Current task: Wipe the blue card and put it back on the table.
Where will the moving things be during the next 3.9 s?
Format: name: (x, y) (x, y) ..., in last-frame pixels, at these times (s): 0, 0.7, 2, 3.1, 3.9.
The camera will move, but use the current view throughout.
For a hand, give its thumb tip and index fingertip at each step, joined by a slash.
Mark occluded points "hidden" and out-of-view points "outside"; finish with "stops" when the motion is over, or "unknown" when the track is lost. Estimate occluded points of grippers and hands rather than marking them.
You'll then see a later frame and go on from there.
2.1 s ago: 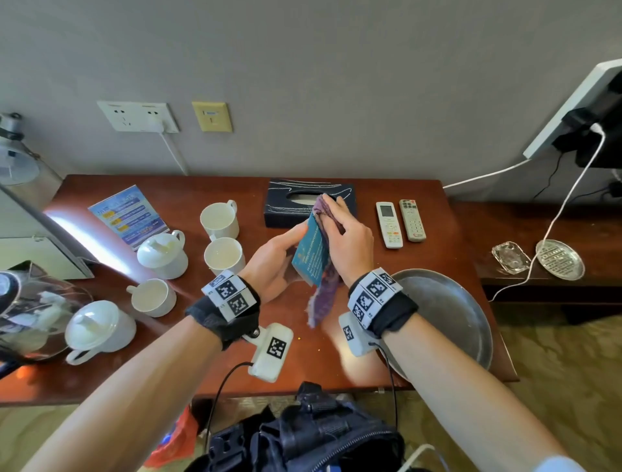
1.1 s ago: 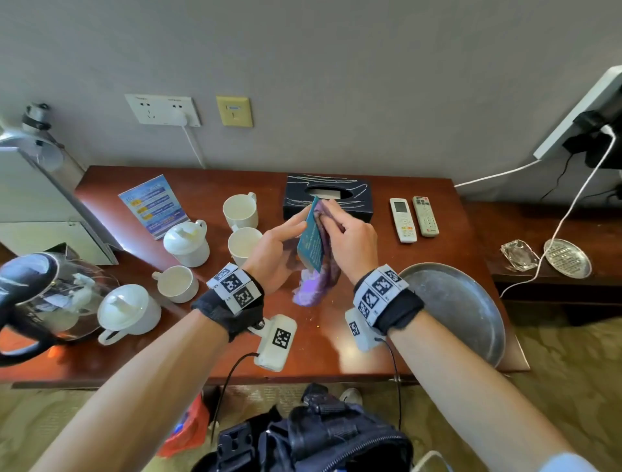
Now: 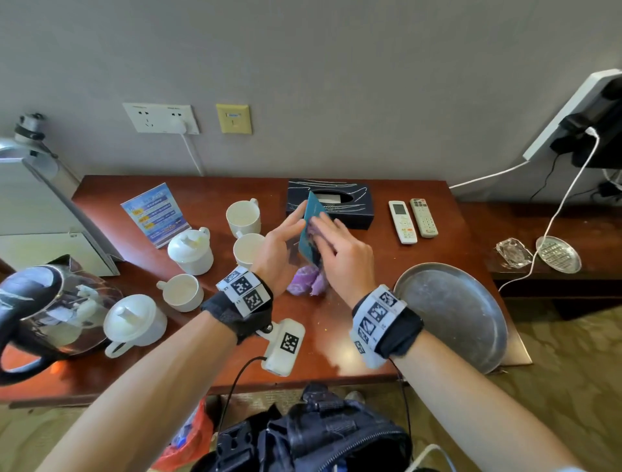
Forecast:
small blue card: (309, 226) (326, 235) (331, 237) (335, 219) (333, 234)
purple cloth: (309, 276) (329, 272) (346, 258) (352, 247) (348, 249)
left hand: (304, 225)/(315, 203) (322, 226)/(331, 206) (330, 225)/(336, 200) (329, 213)/(333, 193) (332, 226)/(338, 203)
right hand: (318, 234)/(313, 218) (336, 216)/(333, 205) (341, 210)/(341, 194) (354, 206)/(353, 194) (346, 205)/(343, 195)

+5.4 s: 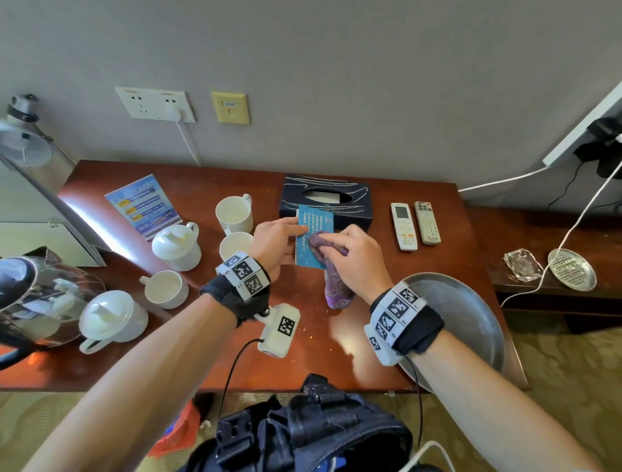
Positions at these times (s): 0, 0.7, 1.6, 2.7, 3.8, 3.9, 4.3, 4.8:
small blue card: (313, 236) (317, 254) (320, 251) (323, 250) (320, 243) (320, 243) (317, 247) (322, 253)
purple cloth: (335, 277) (335, 294) (349, 291) (373, 280) (351, 290) (347, 290) (339, 293) (343, 272)
left hand: (303, 228)/(307, 221) (307, 240)/(314, 238) (308, 248)/(314, 228) (302, 247)/(307, 229) (304, 245)/(311, 224) (306, 245)/(313, 223) (304, 253)/(312, 231) (312, 247)/(317, 229)
right hand: (323, 243)/(320, 231) (323, 241)/(319, 232) (332, 244)/(329, 235) (353, 233)/(348, 225) (336, 235)/(333, 227) (326, 235)/(324, 229) (330, 238)/(328, 231) (333, 230)/(334, 223)

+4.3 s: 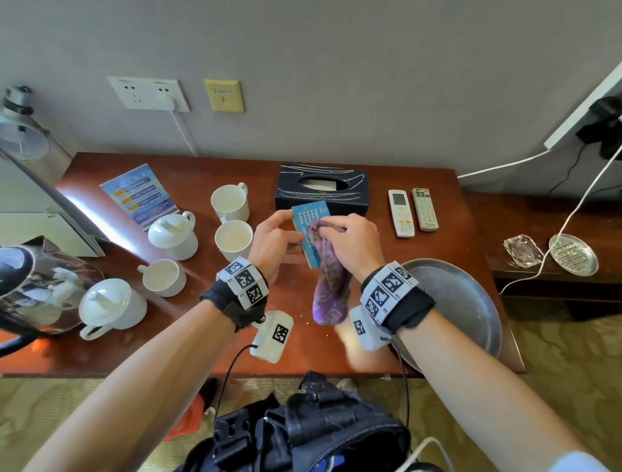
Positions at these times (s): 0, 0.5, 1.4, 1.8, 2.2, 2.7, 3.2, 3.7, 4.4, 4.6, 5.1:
small blue card: (309, 232) (315, 237) (325, 256) (329, 229) (333, 226) (346, 232) (358, 252) (388, 243) (413, 251) (414, 244) (414, 243)
purple cloth: (331, 277) (336, 257) (341, 274) (370, 264) (367, 276) (380, 273) (387, 277) (420, 273) (428, 281) (426, 281) (430, 278)
left hand: (297, 238)/(305, 216) (304, 232)/(309, 214) (312, 244)/(323, 229) (309, 228)/(315, 215) (320, 222)/(319, 212) (342, 207)/(320, 192) (363, 243)/(354, 232) (381, 244)/(375, 234) (410, 238)/(406, 238) (407, 234)/(405, 230) (407, 231)/(400, 226)
right hand: (322, 222)/(321, 215) (325, 214)/(327, 208) (339, 225)/(336, 215) (365, 230)/(359, 229) (347, 242)/(348, 243) (360, 239)/(360, 237) (379, 245)/(375, 236) (434, 249)/(438, 238) (452, 264)/(444, 257) (451, 265)/(444, 256) (458, 261)/(449, 252)

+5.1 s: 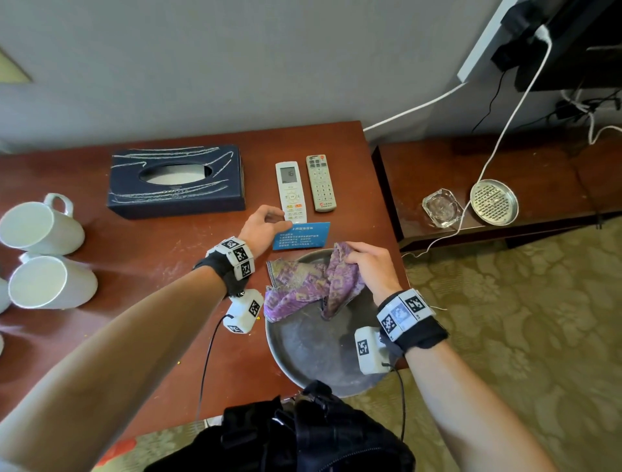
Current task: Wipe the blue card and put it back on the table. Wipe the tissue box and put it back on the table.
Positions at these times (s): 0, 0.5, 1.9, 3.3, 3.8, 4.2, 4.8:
purple cloth: (315, 283) (303, 282) (174, 269) (212, 260) (219, 283) (220, 315) (217, 340)
dark tissue box: (177, 180) (177, 180) (177, 180) (180, 188) (173, 212) (173, 248) (158, 310)
left hand: (289, 223)/(283, 216) (270, 228)/(261, 219) (106, 260)/(125, 235) (145, 189)/(121, 160) (135, 222)/(120, 192) (140, 260)/(116, 212) (125, 327)/(98, 277)
right hand: (344, 258)/(339, 244) (323, 260)/(320, 243) (180, 242)/(181, 232) (214, 238)/(218, 227) (223, 263)/(228, 251) (224, 295)/(229, 281) (223, 318)/(222, 303)

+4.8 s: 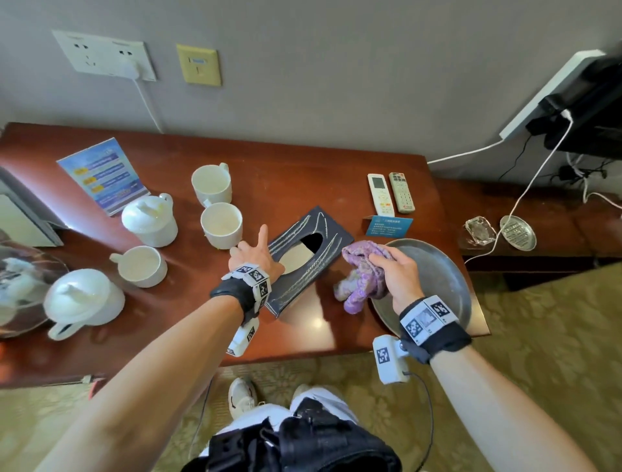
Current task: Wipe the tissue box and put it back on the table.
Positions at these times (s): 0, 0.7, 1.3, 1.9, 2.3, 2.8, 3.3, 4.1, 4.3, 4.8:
purple cloth: (362, 274) (341, 241) (330, 238) (333, 249) (314, 272) (302, 273) (275, 276) (331, 265) (326, 264) (304, 248)
dark tissue box: (297, 258) (297, 263) (295, 259) (293, 254) (296, 253) (295, 253) (295, 253) (289, 268) stops
left hand: (276, 265)/(261, 224) (286, 314)/(249, 254) (287, 315)/(244, 258) (279, 305)/(245, 244) (277, 305)/(244, 245) (276, 307)/(245, 245) (275, 309)/(245, 247) (254, 316)/(242, 246) stops
right hand: (370, 257)/(370, 247) (342, 228)/(340, 215) (332, 246)/(330, 227) (339, 253)/(340, 227) (326, 282)/(315, 247) (321, 283)/(303, 261) (297, 289)/(273, 272) (335, 237)/(332, 219) (332, 247)/(321, 227) (318, 261)/(301, 238)

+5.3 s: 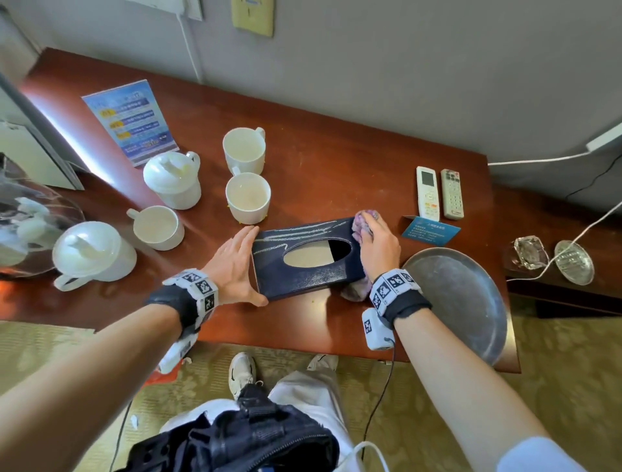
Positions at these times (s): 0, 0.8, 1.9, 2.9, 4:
purple cloth: (361, 238) (353, 248) (266, 252) (343, 265) (308, 286)
right hand: (366, 226)/(362, 214) (349, 228)/(343, 217) (269, 267)/(248, 257) (358, 230)/(348, 219) (320, 280)/(296, 264)

